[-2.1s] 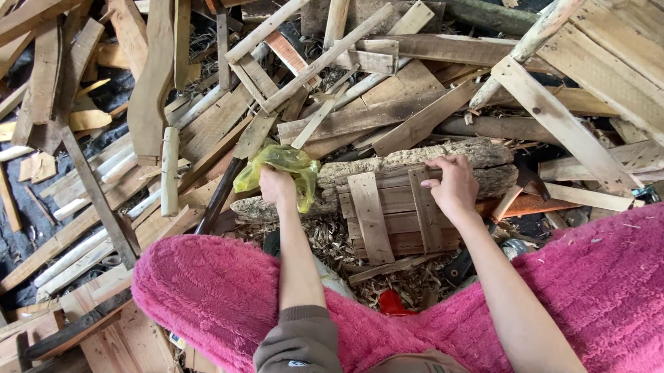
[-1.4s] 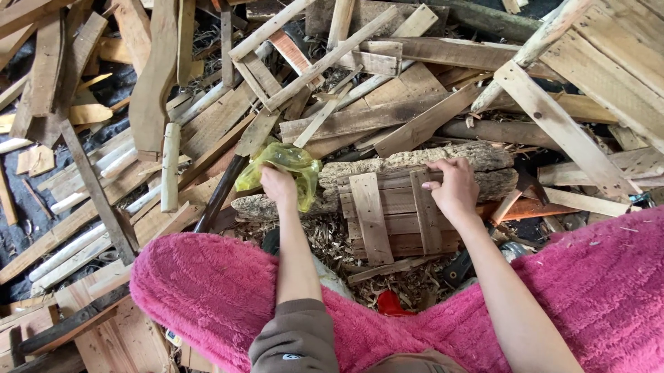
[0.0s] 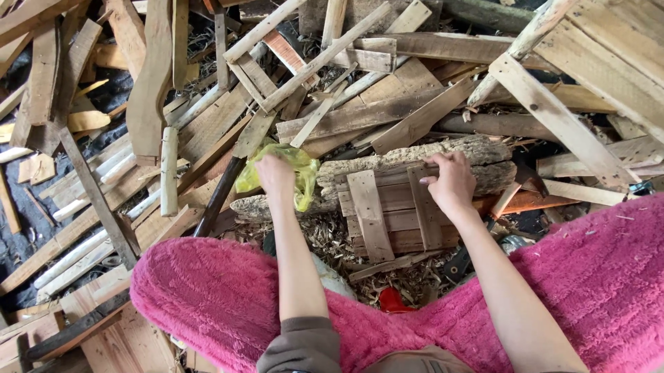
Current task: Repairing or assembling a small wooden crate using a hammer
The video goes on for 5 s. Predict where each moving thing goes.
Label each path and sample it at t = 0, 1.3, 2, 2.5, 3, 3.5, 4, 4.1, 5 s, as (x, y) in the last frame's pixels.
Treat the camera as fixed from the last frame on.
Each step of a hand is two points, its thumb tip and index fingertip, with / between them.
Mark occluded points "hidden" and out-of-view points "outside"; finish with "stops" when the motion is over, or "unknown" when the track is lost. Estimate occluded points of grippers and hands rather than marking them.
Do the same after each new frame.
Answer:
left hand: (286, 155)/(286, 161) (275, 166)/(269, 164) (275, 168)/(268, 169) (409, 167)/(410, 159) (412, 168)/(407, 164) (418, 169)/(413, 167) (420, 170)/(418, 167) (419, 171)/(418, 168) (420, 177)/(420, 175)
right hand: (423, 179)/(426, 163) (422, 178)/(426, 163) (423, 178)/(426, 163) (432, 177)/(430, 163) (430, 177)/(427, 163) (431, 177)/(427, 163) (432, 177)/(428, 161) (433, 175)/(434, 153) (430, 177)/(447, 161)

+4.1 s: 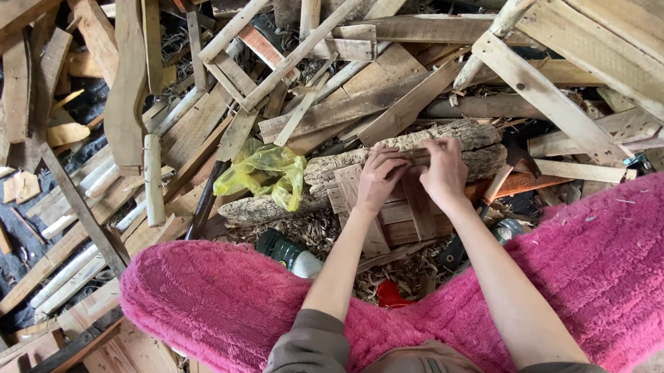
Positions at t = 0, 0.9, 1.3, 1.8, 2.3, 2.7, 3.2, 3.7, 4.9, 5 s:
small slatted wooden panel: (393, 207) (395, 207) (395, 206) (389, 206) (382, 200) (376, 199) (383, 200) (380, 196) (372, 198) (372, 199)
claw hammer with black handle: (497, 184) (497, 184) (497, 184) (487, 198) (498, 196) (496, 198) (522, 196) (508, 185) (441, 192) (437, 187)
left hand: (407, 165)/(405, 162) (408, 171)/(407, 169) (408, 170)/(402, 168) (408, 170)/(402, 170) (404, 168)/(396, 169) (399, 167)/(391, 169) (402, 168)/(396, 168) (401, 167)/(398, 169) (397, 170)/(392, 170) (397, 169)/(392, 170)
right hand: (423, 166)/(422, 144) (419, 169)/(436, 151) (430, 156)/(438, 147) (479, 200)/(489, 190) (493, 186)/(495, 190) (496, 181)/(504, 185) (526, 171)/(520, 180) (516, 224)/(513, 224) (437, 198)/(438, 194) (432, 195)/(434, 192)

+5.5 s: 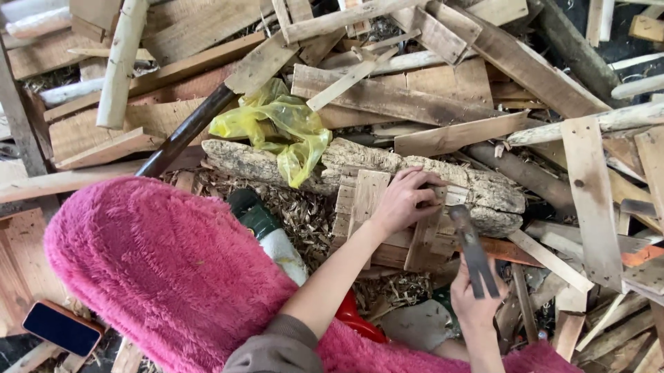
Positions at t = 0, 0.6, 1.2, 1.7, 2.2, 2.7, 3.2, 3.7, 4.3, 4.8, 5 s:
small slatted wooden panel: (394, 222) (402, 222) (414, 228) (396, 236) (402, 210) (412, 215) stops
claw hammer with black handle: (474, 259) (512, 246) (522, 263) stops
left hand: (436, 207)/(432, 206) (444, 208)/(435, 204) (448, 214)/(443, 210) (446, 214)/(441, 211) (462, 204)/(456, 200) (460, 203)/(454, 197) (461, 203)/(459, 197) (451, 197)/(458, 196) (457, 183)/(474, 173) (470, 203)/(472, 194) (472, 205)/(473, 195)
right hand: (465, 255)/(468, 255) (503, 230)/(516, 240) (441, 248)/(460, 248) (447, 246)/(430, 255) (447, 239)/(434, 244) (455, 246)/(482, 226) (466, 199)/(465, 190) (469, 197)/(470, 190) (467, 198)/(470, 192) (472, 202)/(496, 188) (469, 202)/(500, 188)

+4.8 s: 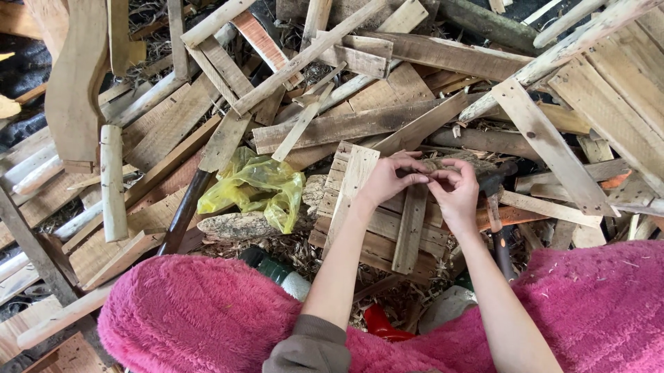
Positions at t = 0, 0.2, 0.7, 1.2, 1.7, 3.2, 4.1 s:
small slatted wooden panel: (383, 214) (383, 214) (384, 213) (384, 210) (384, 212) (377, 208) (369, 205)
claw hammer with black handle: (495, 216) (495, 216) (495, 216) (499, 214) (518, 227) (448, 214) (441, 220)
left hand: (426, 181)/(426, 172) (429, 181)/(427, 173) (425, 181)/(424, 176) (423, 183)/(418, 184) (425, 184)/(420, 184) (423, 185)/(418, 178) (421, 201)/(413, 166)
right hand: (428, 178)/(443, 159) (426, 180)/(447, 157) (504, 188)/(513, 175) (490, 204)/(503, 200) (505, 202)/(512, 186) (442, 192)/(446, 209) (431, 198)/(433, 215)

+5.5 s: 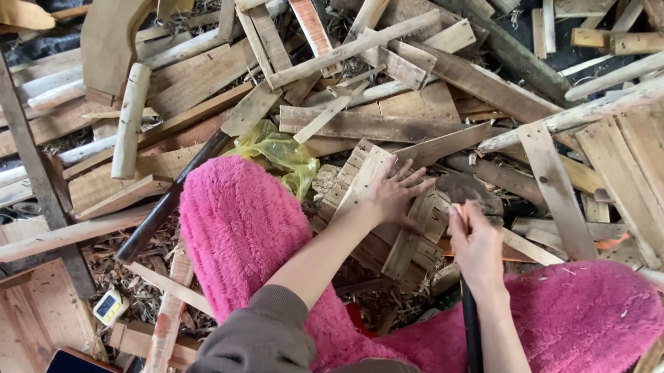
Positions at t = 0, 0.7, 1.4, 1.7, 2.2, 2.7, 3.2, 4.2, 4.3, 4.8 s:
claw hammer with black handle: (465, 233) (464, 242) (476, 229) (480, 220) (466, 233) (470, 227) (477, 226) (459, 243) (473, 232) (488, 239)
right hand: (454, 211)/(453, 230) (451, 211)/(451, 213) (467, 193)/(458, 203) (470, 198)/(466, 190) (452, 210)/(449, 212) (461, 197)/(458, 214) (472, 195)/(466, 211) (449, 210)/(450, 205) (465, 205)/(462, 208) (493, 208)/(502, 191)

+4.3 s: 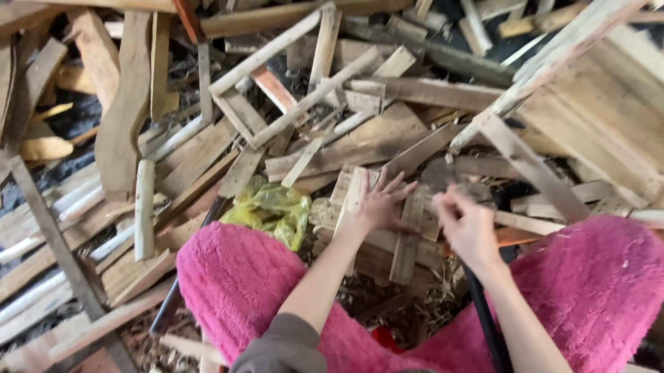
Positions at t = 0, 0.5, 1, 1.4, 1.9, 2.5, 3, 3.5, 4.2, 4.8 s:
small slatted wooden panel: (379, 228) (388, 228) (384, 235) (386, 256) (400, 274) (402, 273) (392, 235) (373, 234) (362, 231) (361, 235)
claw hammer with black handle: (456, 223) (475, 226) (479, 243) (473, 248) (469, 225) (470, 222) (470, 226) (474, 227) (428, 235) (416, 233)
left hand: (419, 235)/(418, 182) (425, 235)/(427, 182) (405, 229)/(409, 203) (400, 266)/(399, 246) (417, 297)/(418, 263) (429, 292)/(431, 281) (403, 227)/(398, 208) (379, 189)/(375, 185) (378, 187)/(369, 178) (381, 189)/(372, 188)
right hand: (440, 199)/(440, 203) (468, 194)/(473, 176) (475, 202)/(486, 185) (464, 212)/(473, 191) (459, 193)/(467, 185) (464, 179)/(453, 226) (470, 184)/(467, 215) (462, 203)/(473, 179) (416, 230)/(416, 222) (407, 229)/(411, 204)

